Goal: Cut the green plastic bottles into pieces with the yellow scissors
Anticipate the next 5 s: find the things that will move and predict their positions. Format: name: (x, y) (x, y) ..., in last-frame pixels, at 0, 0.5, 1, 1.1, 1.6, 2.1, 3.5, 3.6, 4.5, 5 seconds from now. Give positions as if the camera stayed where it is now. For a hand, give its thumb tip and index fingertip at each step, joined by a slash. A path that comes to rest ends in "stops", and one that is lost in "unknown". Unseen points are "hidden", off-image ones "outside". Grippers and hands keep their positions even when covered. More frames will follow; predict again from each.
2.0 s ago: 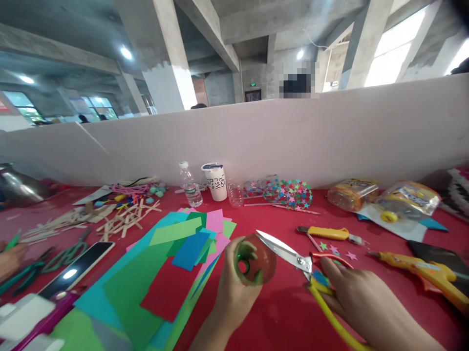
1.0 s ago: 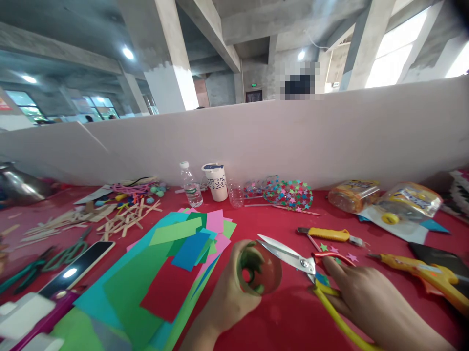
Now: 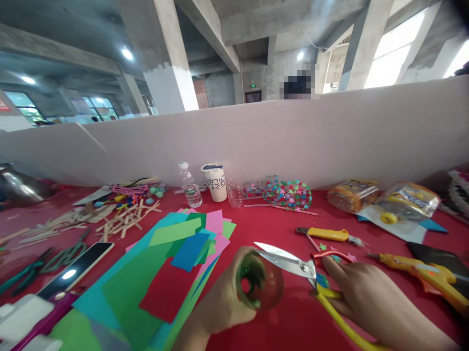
green plastic bottle top: (259, 279) (241, 250) (233, 246) (233, 246) (235, 234) (246, 186) (242, 192) (238, 192) (256, 224) (245, 258)
yellow-handled scissors: (317, 278) (318, 268) (316, 266) (316, 266) (318, 261) (321, 255) (319, 252) (320, 253) (340, 246) (316, 259)
left hand: (255, 301)/(260, 253) (254, 274)/(242, 231) (247, 251)/(231, 229) (246, 250)/(233, 230) (242, 232)/(238, 224) (258, 193)/(241, 163) (278, 207)/(240, 172) (280, 207)/(235, 173) (281, 237)/(254, 212) (258, 274)/(238, 246)
right hand: (319, 281)/(325, 278) (316, 273)/(324, 270) (315, 272)/(322, 270) (316, 273)/(324, 273) (326, 268)/(324, 265) (324, 266)/(324, 264) (328, 265)/(325, 258) (326, 264)/(323, 253) (340, 253)/(345, 259) (320, 268)/(323, 266)

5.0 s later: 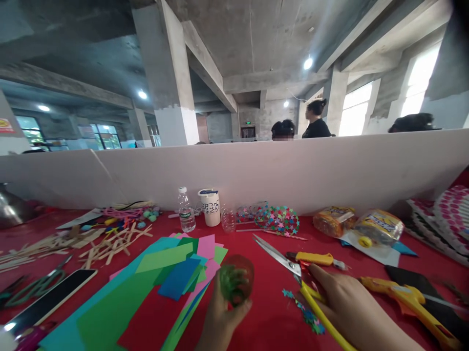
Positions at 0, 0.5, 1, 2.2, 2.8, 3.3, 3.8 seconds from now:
green plastic bottle top: (236, 280) (241, 286) (248, 292) (246, 294) (244, 297) (250, 310) (245, 309)
yellow-handled scissors: (302, 279) (299, 294) (299, 293) hidden (302, 295) stops
left hand: (249, 295)/(231, 268) (251, 307)/(236, 269) (255, 313)/(244, 272) (256, 315)/(246, 275) (246, 326)/(245, 275) outside/(254, 292) outside/(253, 300)
right hand: (305, 286)/(309, 286) (307, 300)/(306, 294) (311, 302)/(308, 298) unknown

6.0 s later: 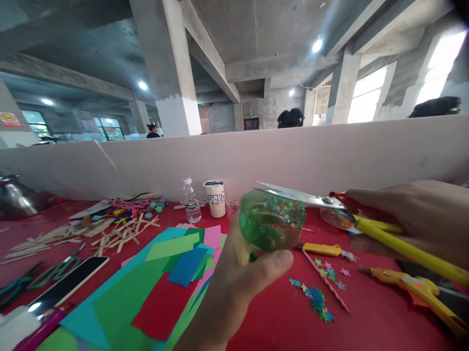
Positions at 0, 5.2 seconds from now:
green plastic bottle top: (270, 223) (231, 207)
left hand: (293, 249)/(279, 199) (255, 215)/(232, 190)

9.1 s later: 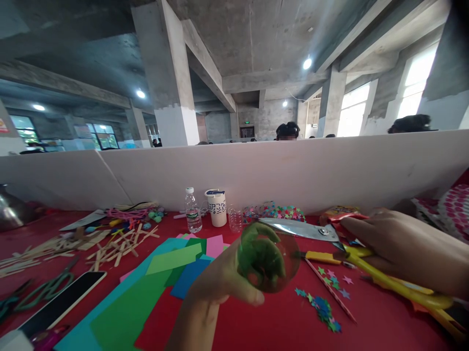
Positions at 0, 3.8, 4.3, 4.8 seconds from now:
green plastic bottle top: (267, 256) (265, 239) (267, 253) (263, 259)
left hand: (261, 305)/(278, 252) (278, 280)/(270, 222) (271, 306)/(279, 242) (262, 313)/(280, 255)

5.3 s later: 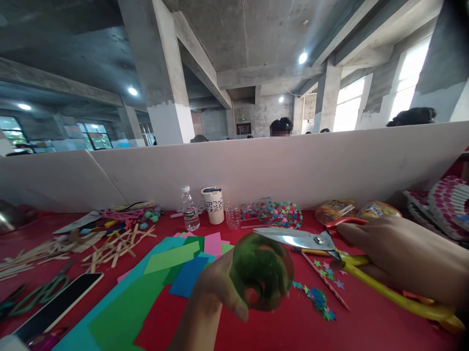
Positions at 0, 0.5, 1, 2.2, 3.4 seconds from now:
green plastic bottle top: (262, 272) (254, 231) (245, 226) (250, 229) (233, 223)
yellow-handled scissors: hidden hidden (332, 221) (334, 212) (340, 230)
left hand: (250, 342)/(294, 260) (247, 244)/(258, 205) (240, 230)/(255, 204) (247, 250)/(257, 210) (232, 231)/(242, 200)

